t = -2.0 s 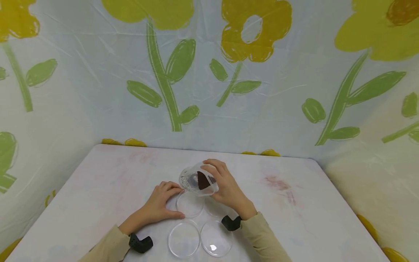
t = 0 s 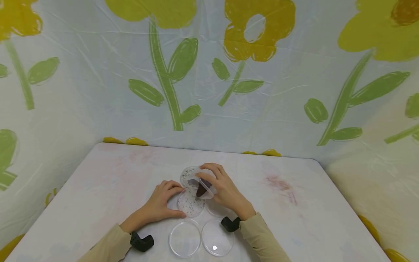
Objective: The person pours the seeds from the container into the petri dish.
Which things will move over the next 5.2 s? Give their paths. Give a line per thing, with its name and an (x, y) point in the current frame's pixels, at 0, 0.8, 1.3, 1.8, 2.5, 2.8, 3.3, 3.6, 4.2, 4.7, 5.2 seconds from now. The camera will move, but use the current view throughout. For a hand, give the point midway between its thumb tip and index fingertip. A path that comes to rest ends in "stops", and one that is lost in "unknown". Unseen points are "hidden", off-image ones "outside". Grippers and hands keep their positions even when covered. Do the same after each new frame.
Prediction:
clear plastic seed container: (202, 186) (202, 186) (202, 186) (202, 186) (203, 184) (204, 182) (201, 185) (196, 187) stops

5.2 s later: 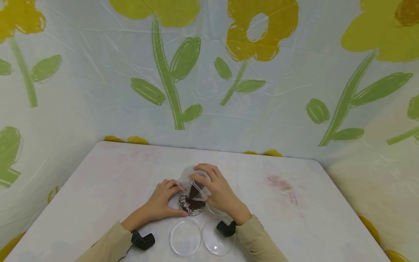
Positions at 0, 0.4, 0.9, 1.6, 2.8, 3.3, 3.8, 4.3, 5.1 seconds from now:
clear plastic seed container: (195, 187) (200, 182) (218, 170) (232, 165) stops
right hand: (208, 183) (210, 178) (226, 169) (242, 163) (250, 179) (246, 186) (235, 195) (230, 202) (233, 196)

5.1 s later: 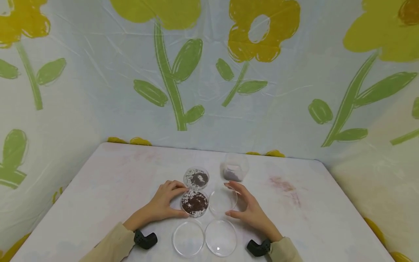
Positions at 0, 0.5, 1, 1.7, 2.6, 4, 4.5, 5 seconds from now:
clear petri dish lid: (223, 201) (219, 197) (205, 193) (194, 199) stops
left hand: (196, 202) (196, 203) (196, 203) (196, 204) (196, 203) (194, 203) (185, 208) (187, 229)
right hand: (235, 197) (228, 192) (212, 190) (196, 197) (194, 203) (196, 205) (224, 160) (265, 150)

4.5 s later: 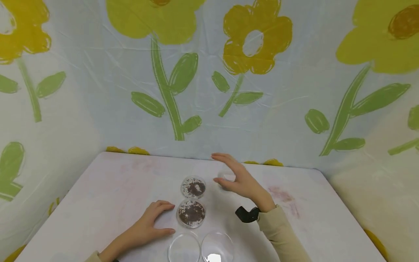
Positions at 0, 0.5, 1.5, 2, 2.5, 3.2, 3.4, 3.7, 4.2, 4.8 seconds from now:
clear plastic seed container: (229, 176) (229, 176) (231, 177) (229, 170) (223, 182) (209, 209) (203, 214) (199, 216) (195, 219) (192, 220)
left hand: (181, 219) (183, 241) (188, 251) stops
right hand: (220, 170) (261, 159) (243, 174) (241, 168) (233, 182) (219, 203) (214, 207) (214, 211) (213, 216) (208, 217)

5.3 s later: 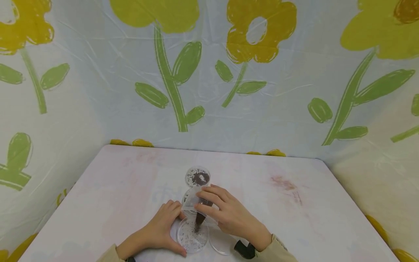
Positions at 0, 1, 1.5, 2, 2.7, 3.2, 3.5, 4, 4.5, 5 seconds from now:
clear plastic seed container: (198, 206) (198, 206) (199, 205) (202, 205) (213, 187) (227, 162) (231, 163) stops
right hand: (211, 205) (210, 206) (214, 205) (216, 204) (225, 185) (237, 162) (241, 160) (246, 162) (246, 163) (249, 166)

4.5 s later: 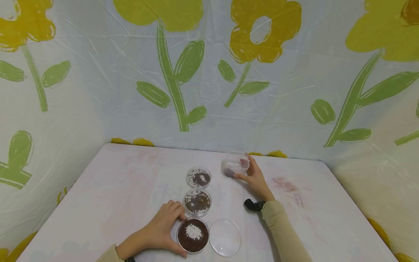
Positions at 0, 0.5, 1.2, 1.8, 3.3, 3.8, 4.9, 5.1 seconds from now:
clear petri dish lid: (225, 237) (225, 237) (225, 237) (225, 237) (215, 231) (202, 230) (193, 235) (192, 236)
right hand: (248, 164) (251, 167) (257, 190) (237, 231) (218, 225) (207, 224) (195, 237) (195, 238)

